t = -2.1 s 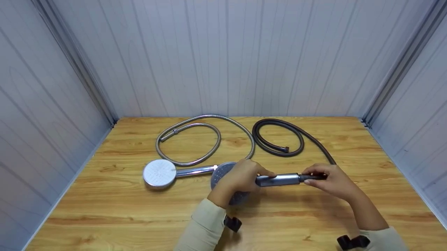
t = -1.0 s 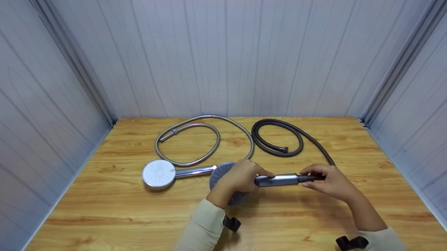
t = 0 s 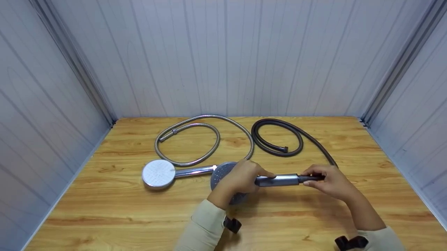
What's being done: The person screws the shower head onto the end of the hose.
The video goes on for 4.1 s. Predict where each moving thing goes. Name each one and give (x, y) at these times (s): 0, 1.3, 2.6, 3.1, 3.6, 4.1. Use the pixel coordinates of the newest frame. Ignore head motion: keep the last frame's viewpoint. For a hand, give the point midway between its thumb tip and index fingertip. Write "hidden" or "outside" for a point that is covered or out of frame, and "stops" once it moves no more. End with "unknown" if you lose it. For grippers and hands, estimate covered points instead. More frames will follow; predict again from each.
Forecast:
dark gray shower head: (265, 181) (266, 180) (278, 174) (281, 172) stops
left hand: (265, 180) (264, 181) (275, 174) (278, 172) stops
right hand: (300, 178) (304, 179) (316, 173) (317, 169) (318, 168) (317, 166)

